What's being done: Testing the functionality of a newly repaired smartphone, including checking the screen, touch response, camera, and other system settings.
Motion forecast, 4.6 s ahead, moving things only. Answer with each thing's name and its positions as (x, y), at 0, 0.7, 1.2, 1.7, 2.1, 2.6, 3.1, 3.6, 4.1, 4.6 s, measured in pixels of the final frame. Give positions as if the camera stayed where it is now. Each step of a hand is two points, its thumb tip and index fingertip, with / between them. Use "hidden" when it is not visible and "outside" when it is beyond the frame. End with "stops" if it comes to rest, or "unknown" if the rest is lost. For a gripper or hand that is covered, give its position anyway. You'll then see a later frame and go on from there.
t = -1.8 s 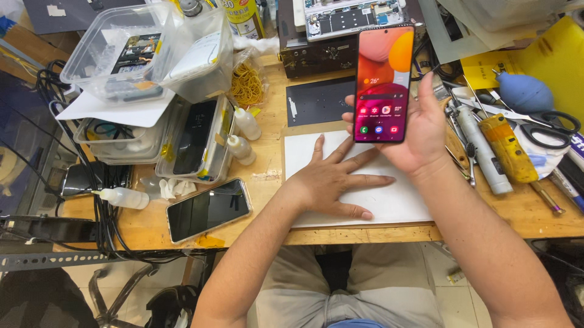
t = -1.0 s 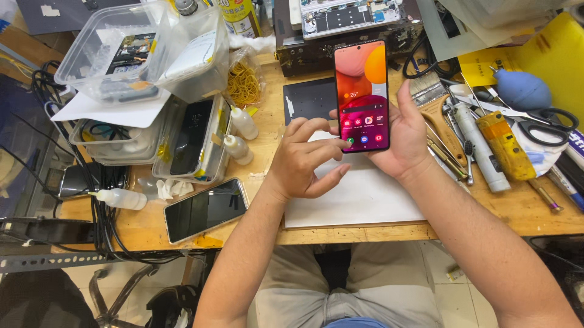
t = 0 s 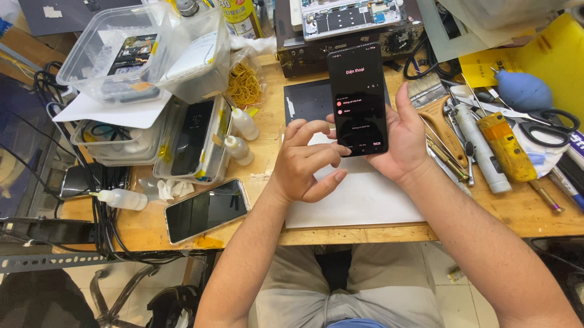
dark blue touchscreen smartphone: (359, 99) (357, 101) (353, 103) (350, 107) (345, 112) (347, 109) (351, 105) (347, 110) (340, 115) (340, 114)
left hand: (347, 176)/(333, 176) (341, 157)/(339, 155) (344, 163)/(344, 154) (346, 158)/(343, 136) (351, 161)/(346, 132) (349, 168)/(345, 149) (325, 135)/(320, 118) (319, 133)/(312, 117) (320, 134)/(309, 110) (297, 127)/(295, 110)
right hand: (406, 84)/(355, 98) (402, 86)/(353, 101) (397, 89)/(351, 101) (398, 88)/(348, 106) (393, 92)/(340, 109) (393, 93)/(342, 106) (380, 95)/(342, 103) (377, 102)/(342, 103) (370, 108)/(333, 110) (366, 106)/(328, 106)

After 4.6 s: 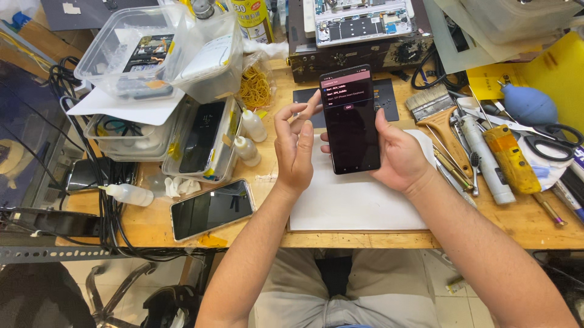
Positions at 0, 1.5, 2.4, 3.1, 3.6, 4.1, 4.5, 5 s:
dark blue touchscreen smartphone: (350, 119) (354, 120) (410, 190) (404, 179) (400, 172) (369, 173) (364, 183) (379, 196)
left hand: (308, 130)/(307, 114) (291, 136)/(299, 113) (314, 132)/(354, 122) (316, 131)/(355, 120) (309, 137)/(319, 131) (327, 172)/(326, 156) (305, 150)/(309, 137) (311, 229)/(321, 204)
right hand: (376, 113)/(339, 112) (388, 114)/(336, 117) (409, 201)/(364, 197) unknown

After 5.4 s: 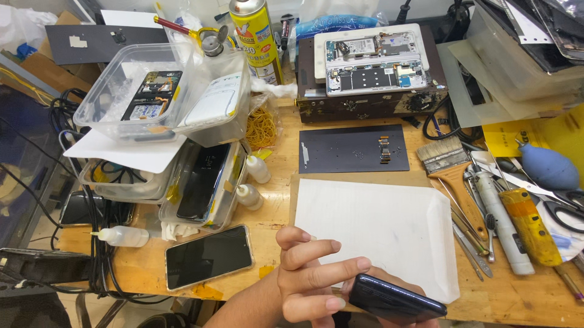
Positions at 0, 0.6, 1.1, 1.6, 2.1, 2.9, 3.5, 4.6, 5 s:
dark blue touchscreen smartphone: (394, 299) (384, 274) (377, 259) (365, 226) (369, 231) (374, 245) (375, 248) (374, 247) (381, 258)
left hand: outside/(331, 301) (330, 277)/(352, 235) (312, 249)/(358, 206) (326, 211)/(343, 188) (327, 219)/(353, 208) (332, 238)/(360, 221) (331, 243)/(359, 226) (330, 243)/(358, 228) (332, 260)/(365, 242)
right hand: (298, 232)/(330, 223) (424, 297)/(369, 257) (417, 277)/(357, 246) (397, 228)/(342, 212) (402, 239)/(338, 227) (409, 257)/(348, 239) (412, 260)/(350, 238) (410, 262)/(350, 239) (414, 271)/(366, 256)

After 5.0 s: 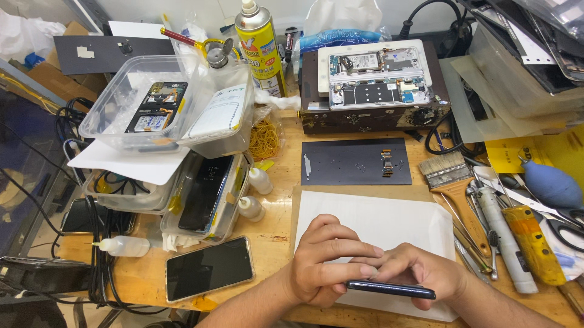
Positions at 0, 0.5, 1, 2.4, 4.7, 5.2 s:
dark blue touchscreen smartphone: (390, 289) (393, 294) (390, 290) (377, 209) hidden hidden
left hand: (340, 293)/(374, 273) (343, 297)/(375, 276) (340, 294)/(374, 274) (342, 227)/(344, 219) (319, 203)/(319, 202) (321, 202)/(319, 201)
right hand: (424, 305)/(374, 284) (425, 309)/(378, 286) (423, 305)/(377, 284) (408, 201)/(365, 195) unknown

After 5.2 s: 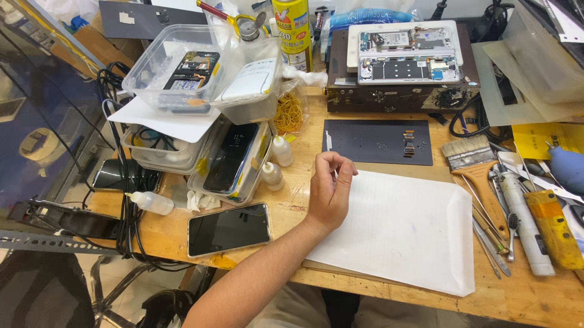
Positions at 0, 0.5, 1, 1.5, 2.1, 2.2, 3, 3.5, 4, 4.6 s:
dark blue touchscreen smartphone: hidden hidden (385, 170) (374, 181) (378, 174) (375, 169) (376, 167) (382, 164) (390, 161) (392, 169)
left hand: (346, 168)/(344, 168) (346, 167)/(345, 169) (363, 171)/(365, 151) (362, 168)/(356, 156) (349, 162)/(354, 147) (347, 159)/(351, 144) (341, 158)/(351, 143) (367, 195)/(362, 139) (376, 210)/(369, 140) (363, 176)/(366, 150)

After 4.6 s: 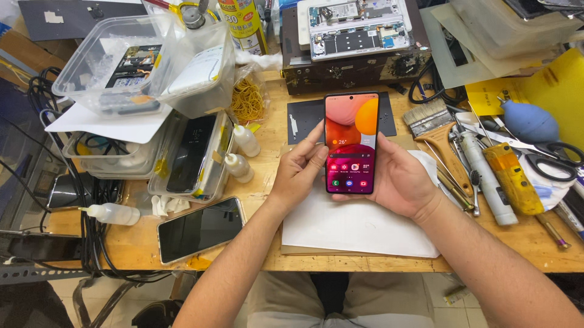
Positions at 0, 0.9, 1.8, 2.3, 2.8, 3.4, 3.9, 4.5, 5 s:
left hand: (325, 154)/(325, 128) (324, 154)/(323, 127) (323, 154)/(323, 128) (322, 156)/(322, 130) (326, 157)/(324, 126) (362, 194)/(322, 120) (314, 147)/(321, 126) stops
right hand: (380, 137)/(344, 140) (380, 139)/(342, 143) (376, 139)/(339, 141) (381, 143)/(350, 138) (379, 136)/(349, 139) (380, 140)/(343, 139) (383, 137)/(342, 142) (357, 198)/(343, 138) (362, 196)/(342, 141)

